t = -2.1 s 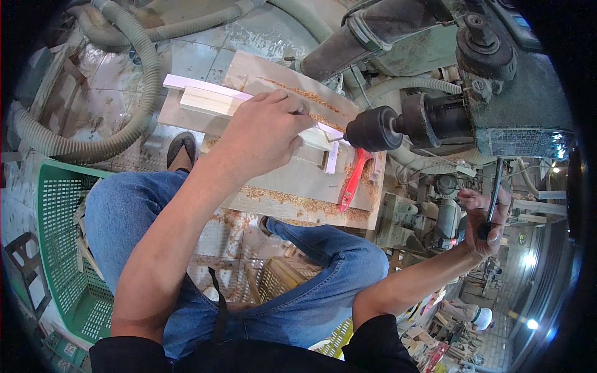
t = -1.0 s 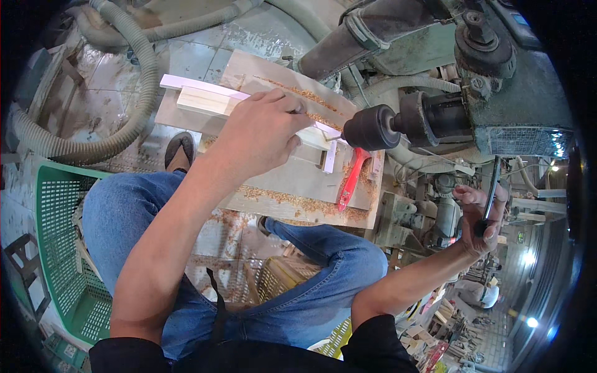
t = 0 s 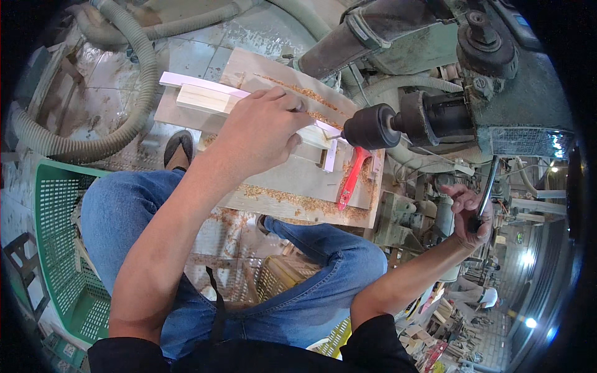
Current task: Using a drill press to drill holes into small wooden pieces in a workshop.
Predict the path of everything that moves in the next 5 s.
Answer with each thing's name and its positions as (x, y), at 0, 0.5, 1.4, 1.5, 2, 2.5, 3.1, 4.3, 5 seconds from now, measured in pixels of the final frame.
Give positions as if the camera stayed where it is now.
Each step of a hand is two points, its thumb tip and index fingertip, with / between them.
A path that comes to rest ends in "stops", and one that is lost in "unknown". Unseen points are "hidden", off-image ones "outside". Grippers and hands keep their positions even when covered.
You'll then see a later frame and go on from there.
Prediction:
drill press feed handle with black knobs: (485, 194) (478, 190) (461, 174) (461, 173) (457, 166) (453, 157) (440, 141) (441, 131) hidden
right hand: (483, 241)/(466, 206) (476, 231)/(456, 200) (453, 198)/(436, 174) (452, 197)/(436, 170) (445, 185)/(435, 142) (439, 171)/(438, 137) (430, 134)/(423, 132) (432, 125)/(426, 120) (469, 153)/(448, 135)

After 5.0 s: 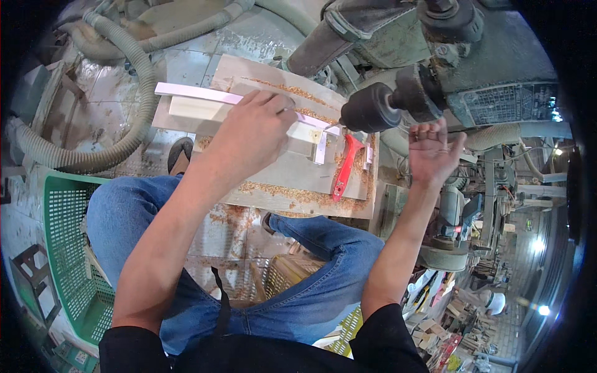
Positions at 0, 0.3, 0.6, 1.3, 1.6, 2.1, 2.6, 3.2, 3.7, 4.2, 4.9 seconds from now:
pale wooden slat: (244, 118) (290, 190) (298, 202) (247, 119) (53, 105) (97, 242) hidden hidden hidden hidden hidden
pale wooden slat: hidden hidden hidden hidden hidden hidden hidden hidden (312, 282) (313, 281) (324, 287)
left hand: (282, 136)/(292, 115) (296, 207)/(315, 178) (299, 171)/(334, 155) (271, 115)/(292, 77) (54, 121)/(57, 93) (102, 241)/(94, 232) (125, 181)/(119, 158) (126, 161)/(125, 146) (117, 150)/(117, 136) (115, 152)/(115, 138) (122, 180)/(124, 154)
right hand: (465, 137)/(441, 121) (456, 138)/(439, 126) (445, 132)/(430, 124) (438, 125)/(428, 121) (428, 124)/(418, 119) (423, 121)/(415, 117) (445, 203)/(442, 195) (328, 310)/(325, 311) (290, 283)/(287, 286) (304, 281)/(299, 282) (318, 308)/(317, 302)

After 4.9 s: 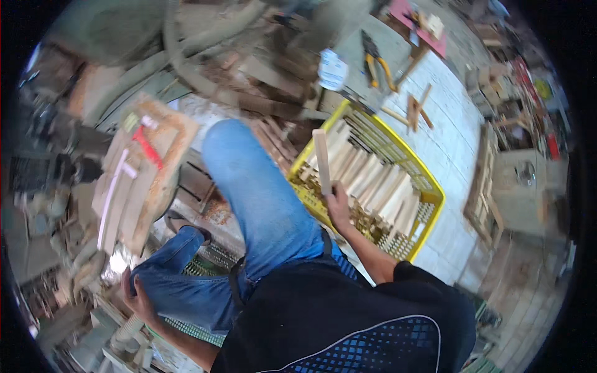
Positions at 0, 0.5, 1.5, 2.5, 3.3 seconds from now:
pale wooden slat: (324, 168) (160, 246) (81, 252) (123, 196) (126, 197)
left hand: (130, 278)/(125, 270) (150, 257)/(132, 243) (74, 256)/(74, 246) (126, 194)/(118, 184) (128, 190)/(118, 181)
right hand: (332, 190)/(329, 186) (177, 210)/(175, 208) (161, 61)/(150, 73) (171, 59)/(162, 68) (152, 76)/(143, 88)

